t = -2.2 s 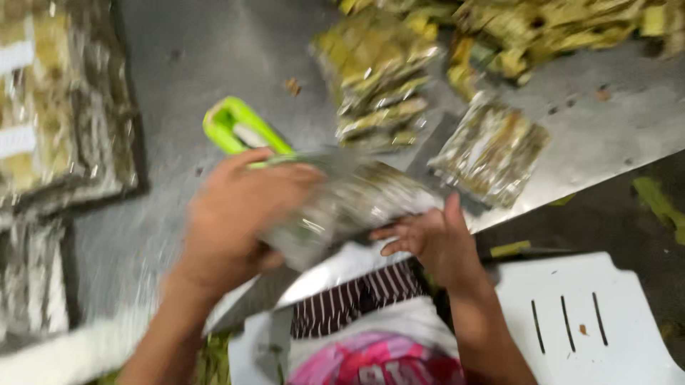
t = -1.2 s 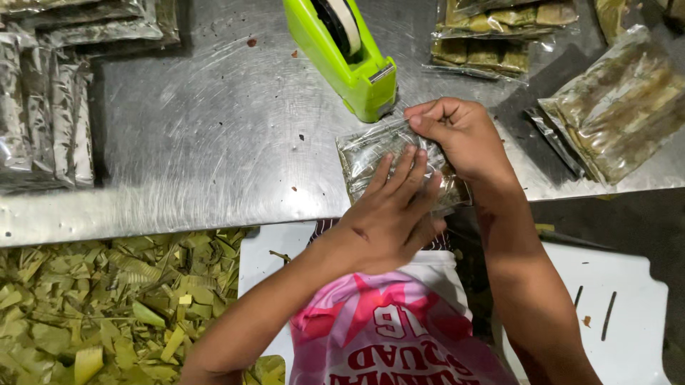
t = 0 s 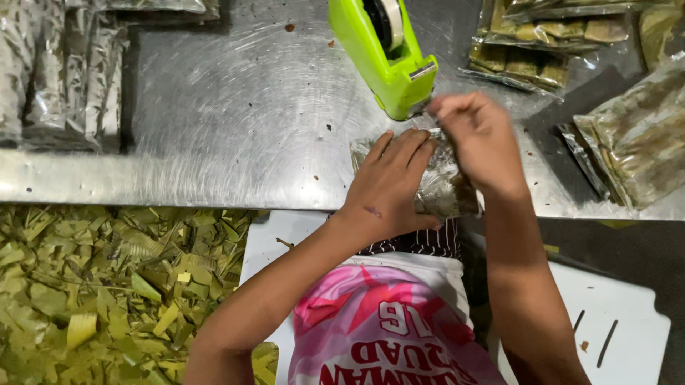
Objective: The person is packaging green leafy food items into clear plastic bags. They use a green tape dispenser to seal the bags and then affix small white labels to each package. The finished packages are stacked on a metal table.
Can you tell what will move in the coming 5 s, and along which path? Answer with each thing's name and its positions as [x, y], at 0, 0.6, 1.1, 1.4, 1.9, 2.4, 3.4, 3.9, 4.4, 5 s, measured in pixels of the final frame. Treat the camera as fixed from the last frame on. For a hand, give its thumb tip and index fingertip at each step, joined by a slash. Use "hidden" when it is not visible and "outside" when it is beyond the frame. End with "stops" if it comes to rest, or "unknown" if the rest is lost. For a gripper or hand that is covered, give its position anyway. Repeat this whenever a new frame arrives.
left hand: [434, 227]/[431, 141] [446, 216]/[432, 114] [442, 218]/[431, 109] [435, 192]/[427, 106] [441, 215]/[431, 111] [438, 211]/[430, 116] [439, 213]/[432, 117] [429, 214]/[437, 117] [432, 218]/[436, 114] [427, 209]/[442, 115]
right hand: [440, 112]/[439, 105] [447, 105]/[459, 91] [463, 137]/[472, 112] [453, 200]/[442, 154] [486, 145]/[487, 117] [439, 78]/[460, 71] [448, 97]/[466, 91] [470, 195]/[493, 175] [459, 201]/[480, 176] [438, 220]/[442, 190]

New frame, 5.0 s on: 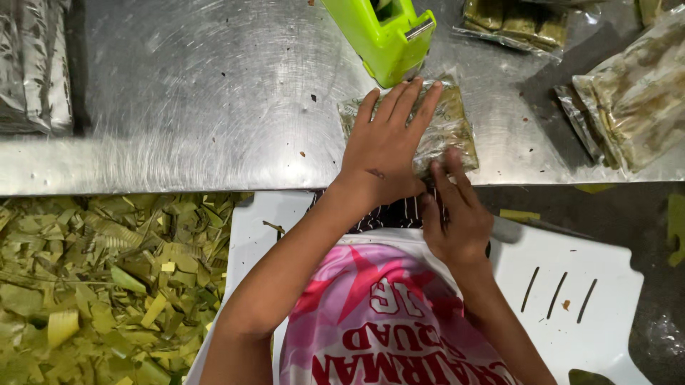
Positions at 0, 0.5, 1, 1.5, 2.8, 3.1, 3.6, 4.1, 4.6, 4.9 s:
clear plastic packet of leaf-wrapped food: [413, 128] [412, 128] [415, 138] [430, 171] outside outside [646, 87] [585, 130] [572, 186] [502, 152]
clear plastic packet of leaf-wrapped food: [635, 94] [635, 94] [635, 94] [635, 94] [635, 94] hidden hidden hidden [591, 138] [512, 117]
clear plastic packet of leaf-wrapped food: hidden hidden hidden hidden hidden hidden hidden hidden [648, 97] [533, 80]
left hand: [421, 182]/[437, 80] [455, 184]/[432, 83] [439, 190]/[435, 88] [425, 228]/[459, 100] [482, 266]/[468, 151] [494, 221]/[491, 166] [674, 84]/[639, 13] [625, 143]/[573, 84] [524, 212]/[528, 43] [475, 188]/[465, 73]
right hand: [432, 193]/[437, 161] [486, 51]/outside [445, 72]/[458, 43] [453, 123]/[451, 107] outside [610, 112]/[674, 61] outside/[667, 115] [639, 143]/[615, 147] [520, 202]/[597, 140] [475, 172]/[501, 131]

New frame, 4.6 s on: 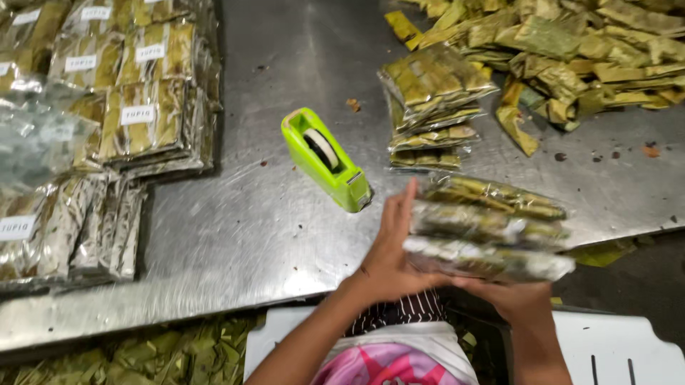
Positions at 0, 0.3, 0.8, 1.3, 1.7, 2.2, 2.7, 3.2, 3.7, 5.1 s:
clear plastic packet of leaf-wrapped food: [487, 260] [449, 244] [468, 237] [284, 216] [263, 190] [246, 195] stops
clear plastic packet of leaf-wrapped food: [487, 225] [449, 217] [473, 207] hidden hidden hidden hidden hidden hidden hidden
clear plastic packet of leaf-wrapped food: [495, 196] [447, 193] [467, 190] hidden hidden hidden hidden hidden hidden hidden
small white TUPIG label: hidden hidden hidden hidden hidden hidden outside outside [21, 229] [90, 231]
left hand: [453, 286]/[407, 180] [428, 275]/[393, 198] [428, 279]/[391, 211] [261, 301]/[228, 263] [220, 231]/[212, 236] outside outside outside [8, 240]/[27, 238] [37, 241]/[57, 230]
right hand: [457, 279]/[488, 225] [438, 264]/[448, 229] [457, 247]/[465, 241] [283, 242]/[283, 203] [263, 196]/[277, 194] [279, 153]/[306, 156] [113, 128]/[163, 149] [55, 236]/[94, 226] [15, 218]/[50, 218] [125, 228]/[106, 247]

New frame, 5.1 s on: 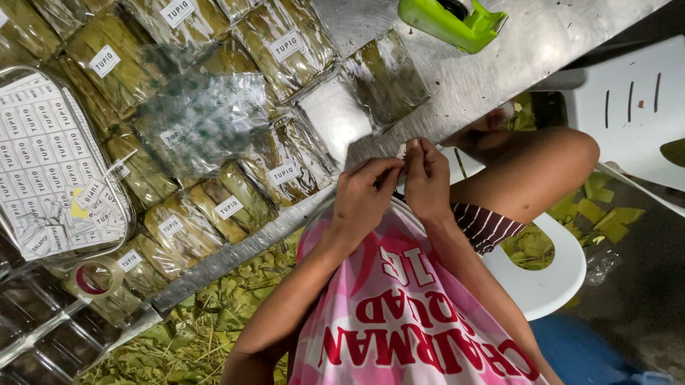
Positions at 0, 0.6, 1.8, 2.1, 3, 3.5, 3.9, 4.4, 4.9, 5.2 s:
small white TUPIG label: [404, 153] [400, 146] [382, 116] [413, 131] [417, 121] [396, 100] [386, 85] [386, 79] [387, 79] [387, 86]
yellow label backing paper: hidden hidden [401, 104] [430, 120] hidden hidden hidden hidden hidden hidden
left hand: [396, 170]/[399, 160] [394, 152]/[392, 144] [372, 130]/[380, 130] [403, 137]/[402, 141] [415, 137]/[408, 129] [391, 113]/[379, 110] [377, 92]/[374, 96] [379, 86]/[373, 93] [382, 87]/[375, 93] [383, 95]/[375, 117]
right hand: [413, 143]/[401, 158] [410, 147]/[406, 147] [463, 134]/[460, 136] [457, 133]/[449, 135] [439, 117]/[433, 128] [402, 106]/[414, 106] [397, 87]/[405, 67] [395, 83]/[411, 61] [395, 82]/[414, 61] [394, 84]/[419, 61]

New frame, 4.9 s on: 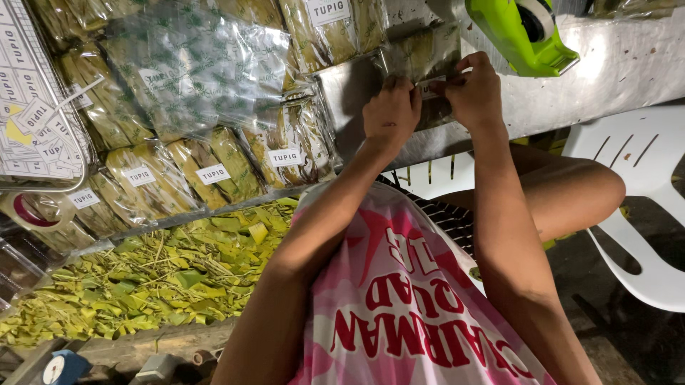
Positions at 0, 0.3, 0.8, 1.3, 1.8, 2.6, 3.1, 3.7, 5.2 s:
clear plastic packet of leaf-wrapped food: [422, 71] [422, 72] [474, 91] [396, 109] [363, 85] [354, 93] stops
small white TUPIG label: [430, 89] [425, 91] [475, 109] [397, 128] [364, 95] [354, 101] stops
small white TUPIG label: hidden hidden hidden hidden hidden hidden [69, 132] [344, 157] [378, 146]
left hand: [420, 91]/[409, 93] [416, 96]/[396, 110] [469, 100]/[421, 78] [393, 133]/[371, 127] [223, 205]/[230, 195] [40, 169]/[35, 167] [61, 132]/[63, 134] [338, 157]/[337, 148] [379, 165]/[373, 149]
right hand: [435, 86]/[463, 70] [432, 87]/[466, 67] [483, 107]/[491, 101] [409, 127]/[427, 117] [386, 96]/[392, 68] [388, 132]/[394, 120] [415, 139]/[420, 127] [355, 147]/[355, 135] [400, 136]/[389, 153]

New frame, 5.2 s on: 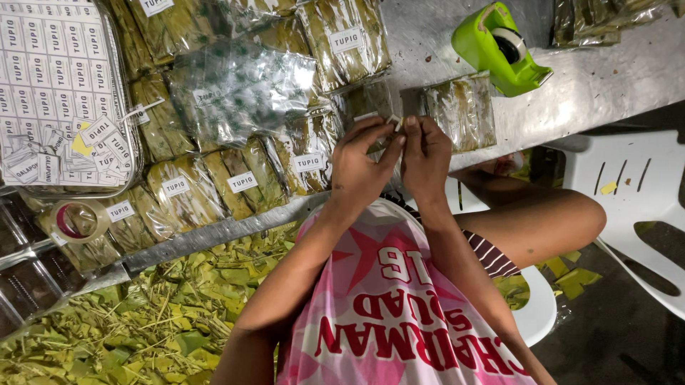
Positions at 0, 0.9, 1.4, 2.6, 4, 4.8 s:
clear plastic packet of leaf-wrapped food: [460, 113] [460, 113] [460, 113] [459, 102] [359, 117] [359, 117]
small white TUPIG label: [394, 123] [440, 128] [470, 133] [464, 116] [362, 123] [362, 123]
left hand: [396, 140]/[390, 127] [418, 135]/[426, 136] [458, 135]/[452, 132] [454, 116]/[418, 105] [127, 147]/[112, 152] [296, 140]/[293, 131]
right hand: [412, 119]/[403, 137] [478, 160]/[496, 126] [472, 136]/[477, 148] [471, 114]/[499, 102] [386, 126]/[388, 120] [374, 142]/[371, 127]

